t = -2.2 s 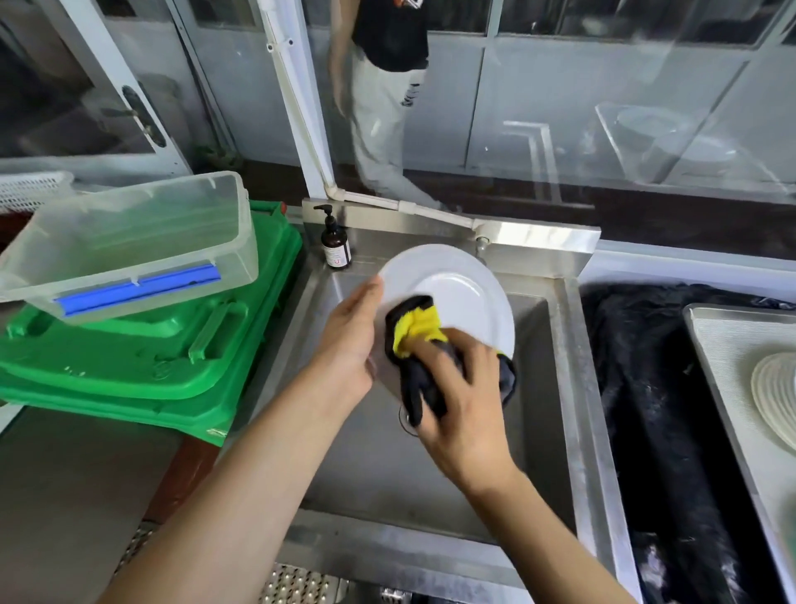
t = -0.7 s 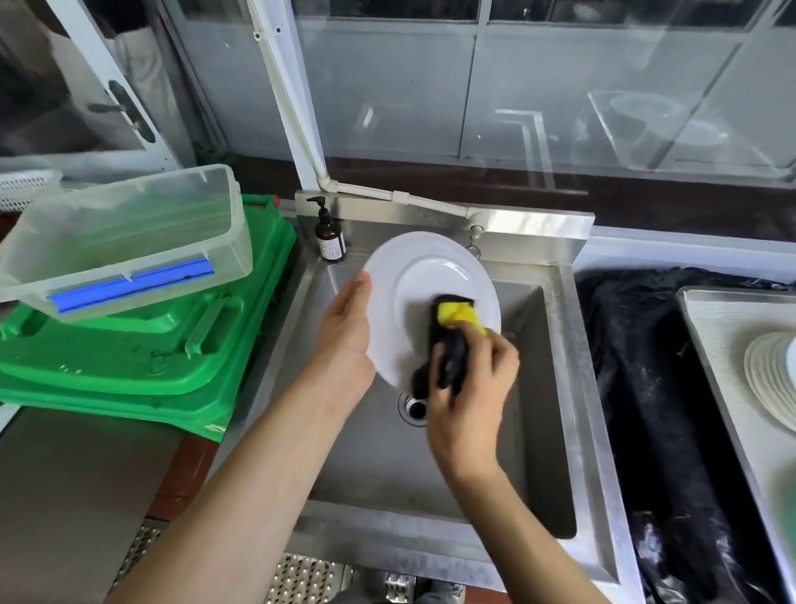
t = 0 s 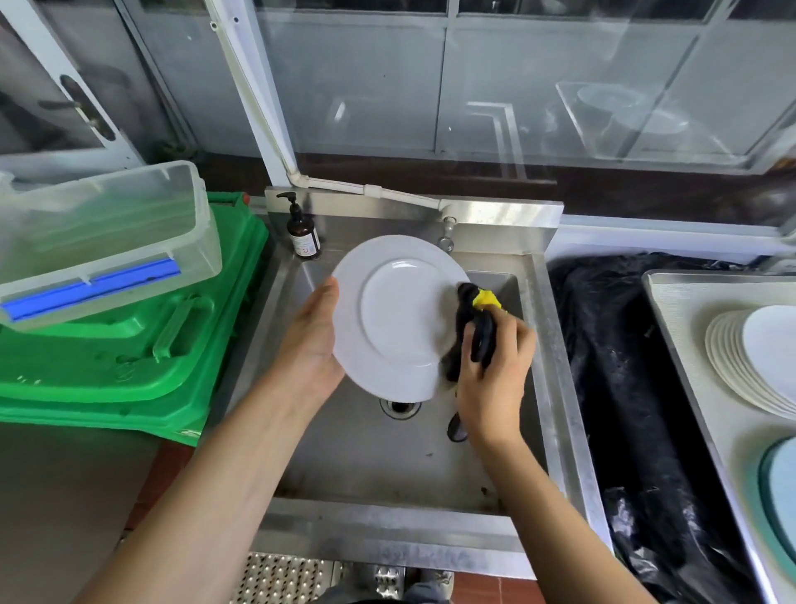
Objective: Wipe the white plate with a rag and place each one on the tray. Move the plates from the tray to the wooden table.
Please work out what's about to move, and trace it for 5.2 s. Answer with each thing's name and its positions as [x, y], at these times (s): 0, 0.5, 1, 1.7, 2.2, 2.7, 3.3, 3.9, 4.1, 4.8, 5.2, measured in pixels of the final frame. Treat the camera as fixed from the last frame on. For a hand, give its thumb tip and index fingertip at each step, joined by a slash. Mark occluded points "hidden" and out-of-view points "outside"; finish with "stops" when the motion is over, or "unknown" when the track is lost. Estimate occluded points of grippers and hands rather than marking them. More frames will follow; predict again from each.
white plate: [400, 318] [416, 338] [417, 348] [472, 394] [518, 382] [524, 400] [618, 391] [752, 390] [757, 384] [771, 364] [767, 352]
yellow and black rag: [474, 330] [439, 294] [495, 364] [563, 437] [576, 457] stops
left hand: [340, 281]/[355, 279] [368, 287]/[371, 291] [377, 307]/[380, 310] [455, 346]/[445, 344] [530, 349]/[542, 365] [584, 460]/[595, 438] [589, 351]/[593, 335] [749, 359]/[768, 348] [763, 354]/[771, 343] [775, 361]/[782, 347] [768, 453]/[756, 435]
right hand: [470, 331]/[484, 301] [443, 317]/[439, 280] [509, 382]/[511, 340] [565, 471]/[567, 429] [611, 398]/[596, 394] [618, 420]/[609, 427] [740, 417]/[736, 408] outside outside outside outside

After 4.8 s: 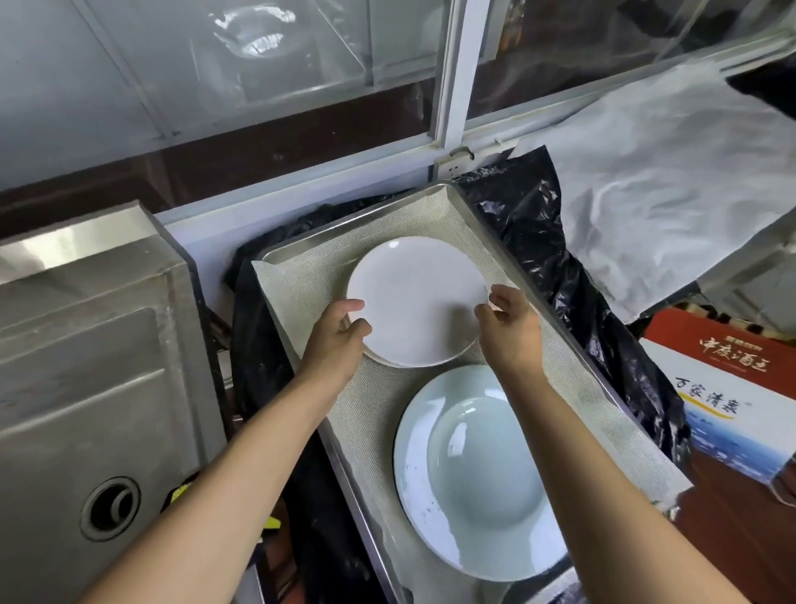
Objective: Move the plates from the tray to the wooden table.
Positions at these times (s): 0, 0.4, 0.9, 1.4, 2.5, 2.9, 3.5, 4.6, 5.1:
stack of light blue plates: [485, 471] [485, 471] [489, 466] [498, 483] outside hidden hidden hidden hidden
left hand: [363, 327]/[365, 307] [386, 432]/[384, 410] [430, 488]/[407, 472] [455, 496]/[401, 475] outside unknown
right hand: [484, 310]/[493, 293] [542, 400]/[545, 380] [534, 434]/[562, 425] [539, 448]/[573, 434] outside unknown

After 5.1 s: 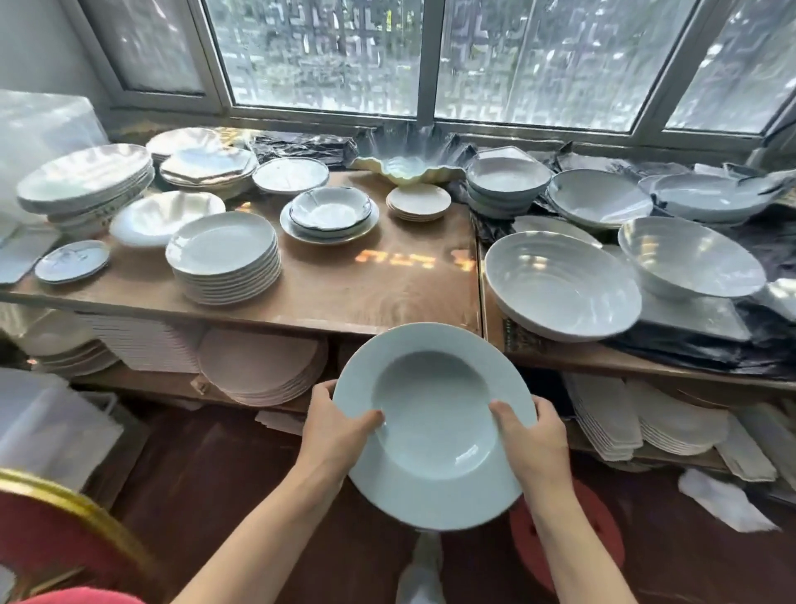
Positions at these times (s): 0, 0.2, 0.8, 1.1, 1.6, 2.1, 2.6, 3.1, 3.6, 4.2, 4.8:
stack of light blue plates: [434, 425] [430, 369] [405, 286] [417, 273] [433, 263] [432, 260] [432, 260] [432, 260] hidden hidden hidden
left hand: [378, 412]/[346, 383] [386, 351]/[356, 330] [375, 264]/[359, 259] [394, 251]/[384, 244] [411, 241]/[398, 242] [413, 230]/[414, 220] [481, 233]/[492, 227] [634, 368]/[661, 369] outside unknown
right hand: [496, 400]/[513, 395] [483, 339]/[498, 334] [437, 267]/[451, 267] [445, 259]/[462, 263] [458, 252]/[473, 258] [459, 233]/[475, 227] [507, 251]/[527, 242] [680, 432]/[722, 429] outside unknown

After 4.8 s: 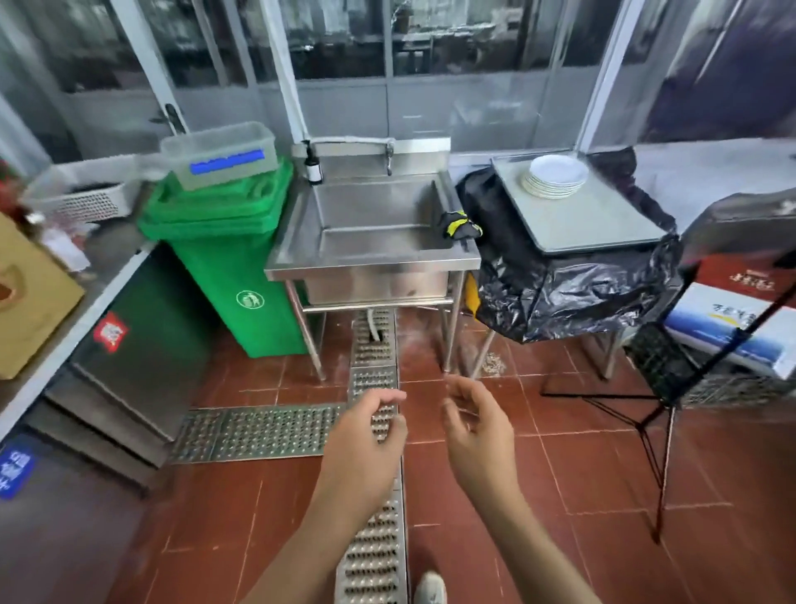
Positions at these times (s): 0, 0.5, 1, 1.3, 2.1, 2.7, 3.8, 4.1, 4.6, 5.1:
white plate: [558, 169] [558, 169] [558, 169] [558, 169] [562, 166] [556, 169] [554, 165] [541, 155] [474, 160] [380, 218]
stack of white plates: [556, 176] [556, 176] [556, 176] [556, 176] [560, 172] [554, 175] [553, 171] [539, 161] [472, 167] [379, 226]
left hand: [402, 416]/[411, 398] [460, 253]/[468, 242] [500, 188]/[508, 180] [531, 174]/[537, 168] [548, 167]/[537, 156] [547, 175]/[528, 162] [545, 157]/[531, 165] [529, 149]/[518, 153] [465, 151]/[450, 162] [372, 214]/[356, 243]
right hand: [443, 401]/[440, 380] [494, 255]/[491, 242] [537, 192]/[536, 183] [565, 175]/[565, 167] [581, 164]/[592, 169] [575, 164]/[586, 167] [568, 152]/[572, 157] [551, 140]/[555, 143] [482, 140]/[484, 141] [380, 193]/[378, 193]

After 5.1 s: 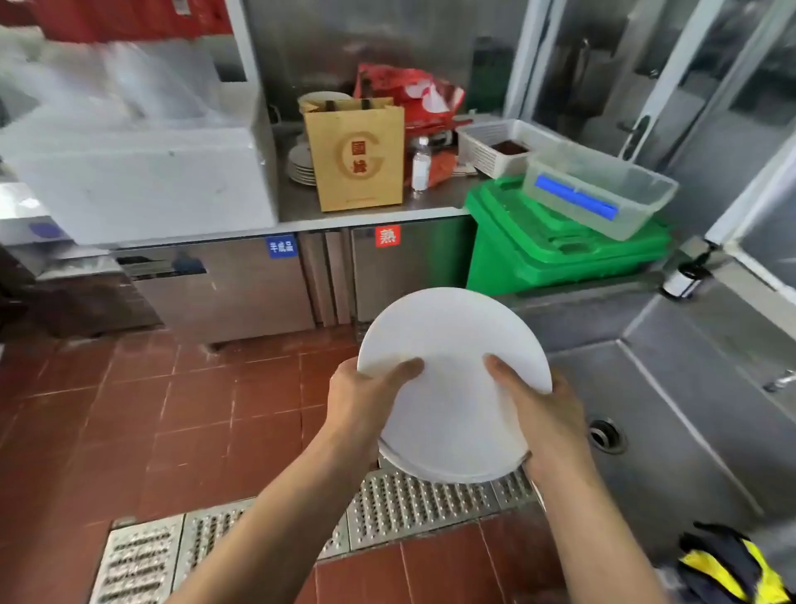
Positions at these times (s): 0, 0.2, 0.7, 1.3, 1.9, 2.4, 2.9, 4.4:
white plate: [454, 381] [325, 357] outside outside hidden hidden hidden hidden
stack of white plates: [454, 386] [327, 363] outside outside hidden hidden hidden hidden
left hand: [411, 362]/[380, 362] [290, 353]/[267, 359] outside outside unknown
right hand: [478, 359]/[502, 359] [355, 334]/[378, 327] [38, 362]/[84, 346] outside outside unknown

